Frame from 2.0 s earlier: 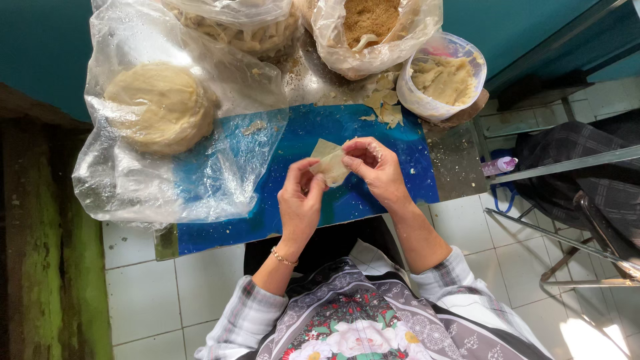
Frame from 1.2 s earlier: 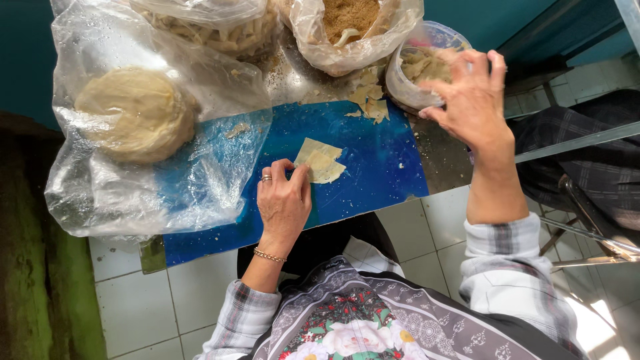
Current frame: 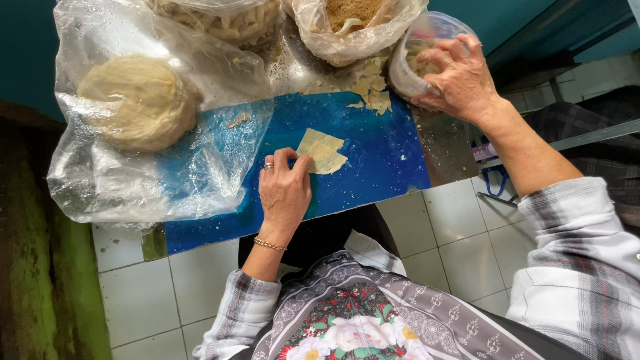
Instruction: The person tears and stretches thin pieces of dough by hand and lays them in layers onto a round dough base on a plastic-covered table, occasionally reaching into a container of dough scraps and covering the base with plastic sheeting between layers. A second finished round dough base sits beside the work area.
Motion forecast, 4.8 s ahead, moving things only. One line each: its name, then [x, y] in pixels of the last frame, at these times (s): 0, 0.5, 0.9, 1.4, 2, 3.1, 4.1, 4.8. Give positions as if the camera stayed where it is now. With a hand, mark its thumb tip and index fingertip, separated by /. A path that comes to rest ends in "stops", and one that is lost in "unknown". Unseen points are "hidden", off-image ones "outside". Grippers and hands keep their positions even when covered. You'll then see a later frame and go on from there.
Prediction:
small white plastic spoon: [349, 25] [349, 25] [349, 25] [349, 25] [346, 25] hidden [333, 145] [343, 120]
left hand: [303, 170]/[307, 158] [303, 170]/[306, 158] [300, 171]/[304, 156] [299, 171]/[302, 156] [299, 170]/[302, 157] [298, 170]/[301, 156] [305, 171]/[314, 154] [298, 165]/[295, 154]
right hand: [416, 101]/[429, 80] [341, 154]/[314, 144] [333, 134]/[306, 129] [338, 143]/[307, 140] [354, 16]/[352, 16] [348, 5]/[357, 1] [349, 141]/[346, 134] [369, 123]/[357, 110]

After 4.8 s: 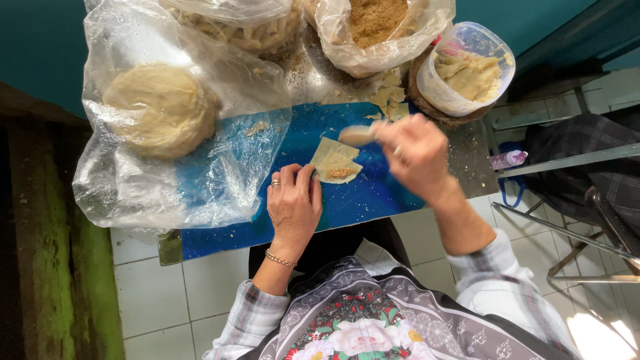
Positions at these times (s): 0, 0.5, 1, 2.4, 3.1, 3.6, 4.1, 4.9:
small dough wrapper piece: [341, 171] [341, 171] [342, 175] [332, 177] [336, 180] [336, 195] stops
small white plastic spoon: [362, 134] [360, 24] stops
left hand: [314, 178]/[312, 167] [319, 175]/[314, 174] [328, 182]/[329, 173] [327, 182]/[327, 174] [311, 174]/[318, 165] [335, 206]/[333, 204] [331, 206]/[332, 204] [337, 208]/[336, 202]
right hand: [389, 139]/[377, 127] [371, 113]/[373, 111] [356, 177]/[363, 169] [341, 181]/[336, 169] [350, 187]/[343, 183] [341, 203]/[347, 195] [340, 206]/[343, 201] [342, 196]/[345, 194]

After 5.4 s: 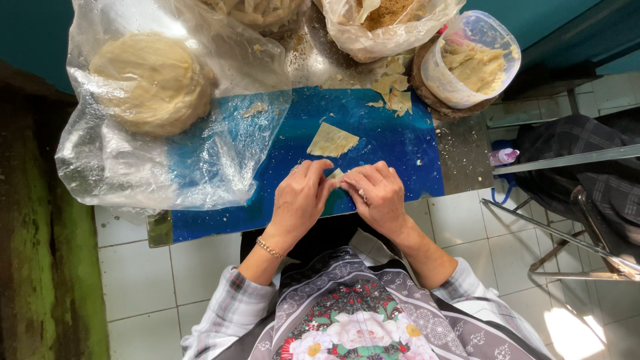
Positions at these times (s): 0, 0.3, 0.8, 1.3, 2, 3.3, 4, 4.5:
small white plastic spoon: [368, 7] [368, 7] [368, 7] [368, 7] hidden [355, 129] [388, 78] [373, 5]
left hand: [333, 182]/[328, 169] [331, 178]/[331, 177] [327, 168]/[329, 161] [309, 164]/[312, 151] [309, 163]/[312, 155] [320, 158]/[329, 143] [311, 155]/[306, 142] [315, 149]/[310, 146]
right hand: [344, 185]/[346, 181] [346, 176]/[347, 167] [339, 172]/[338, 156] outside outside [366, 115]/[365, 116] [384, 81]/[399, 72] [360, 125]/[368, 120]

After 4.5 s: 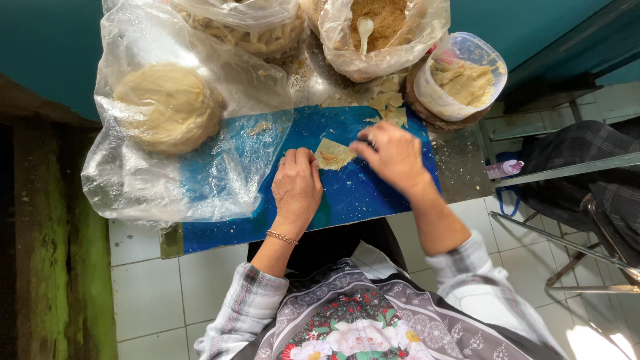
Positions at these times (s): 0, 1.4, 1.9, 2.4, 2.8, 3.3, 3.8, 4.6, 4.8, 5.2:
small dough wrapper piece: [334, 155] [329, 150] [329, 177] [329, 176] [334, 175] [336, 176] [337, 179] [333, 174] [332, 171] [321, 160]
left hand: [315, 162]/[311, 160] [320, 170]/[326, 162] [323, 184]/[322, 183] [327, 192]/[325, 188] [328, 183]/[320, 181] [327, 181]/[326, 181] [327, 187]/[330, 184] [321, 182]/[327, 176] [323, 179]/[327, 172] [318, 179]/[311, 160]
right hand: [357, 139]/[364, 134] [334, 173]/[333, 155] [332, 186]/[337, 181] [337, 186]/[336, 182] [335, 188]/[334, 180] [339, 176]/[340, 170] [339, 179]/[341, 174] [341, 177]/[336, 170] [337, 182]/[335, 167] [327, 166]/[322, 154]

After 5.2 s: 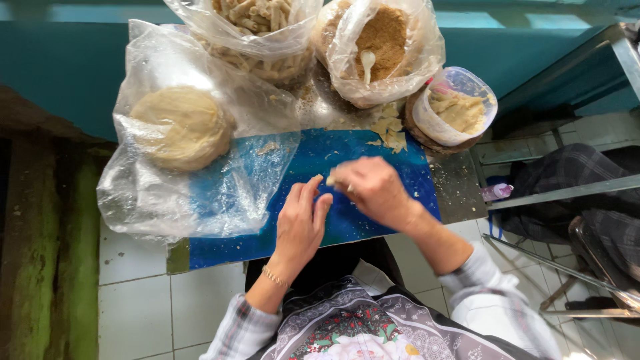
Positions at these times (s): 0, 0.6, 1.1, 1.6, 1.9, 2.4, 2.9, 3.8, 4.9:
large clear plastic bag: [196, 138] [196, 138] [203, 156] [200, 155] [206, 164] [262, 183] [279, 172] [274, 192] [253, 187]
round stack of dough wrappers: [181, 128] [181, 128] [181, 128] [181, 128] [188, 145] [227, 175] [235, 170] [261, 206] [265, 186]
left hand: [327, 198]/[320, 179] [165, 240]/[92, 230] [138, 253]/[152, 258] [163, 262]/[183, 269] [215, 257]/[207, 273] [283, 265]/[286, 258] [202, 268]/[184, 262] [155, 122]/[170, 119] [248, 259]/[247, 244]
right hand: [335, 185]/[331, 174] [251, 246]/[236, 209] [268, 222]/[279, 207] [261, 217]/[276, 177] [274, 188]/[255, 180] [337, 285]/[341, 282] [244, 203]/[242, 162] [274, 237]/[271, 195] [284, 197]/[284, 176]

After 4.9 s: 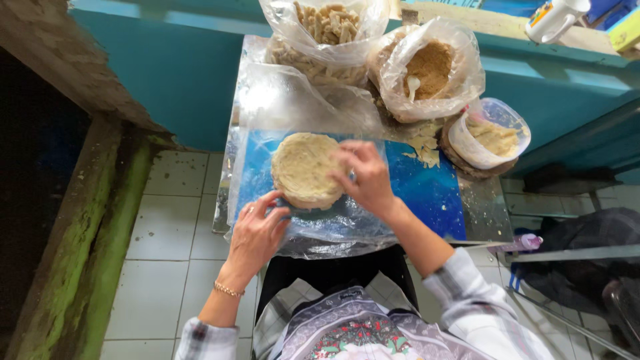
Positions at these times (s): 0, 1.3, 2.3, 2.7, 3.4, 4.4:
round stack of dough wrappers: [309, 171] [315, 166] [289, 170] [289, 171] [290, 161] [290, 161]
left hand: [288, 224]/[290, 210] [298, 178]/[288, 159] [266, 170]/[254, 156] [314, 191]/[308, 169] [311, 173]/[308, 171] [306, 171]/[302, 164]
right hand: [327, 177]/[331, 158] [310, 202]/[310, 188] [280, 216]/[272, 173] [335, 168]/[328, 157] [335, 175]/[327, 164] [322, 157]/[314, 147]

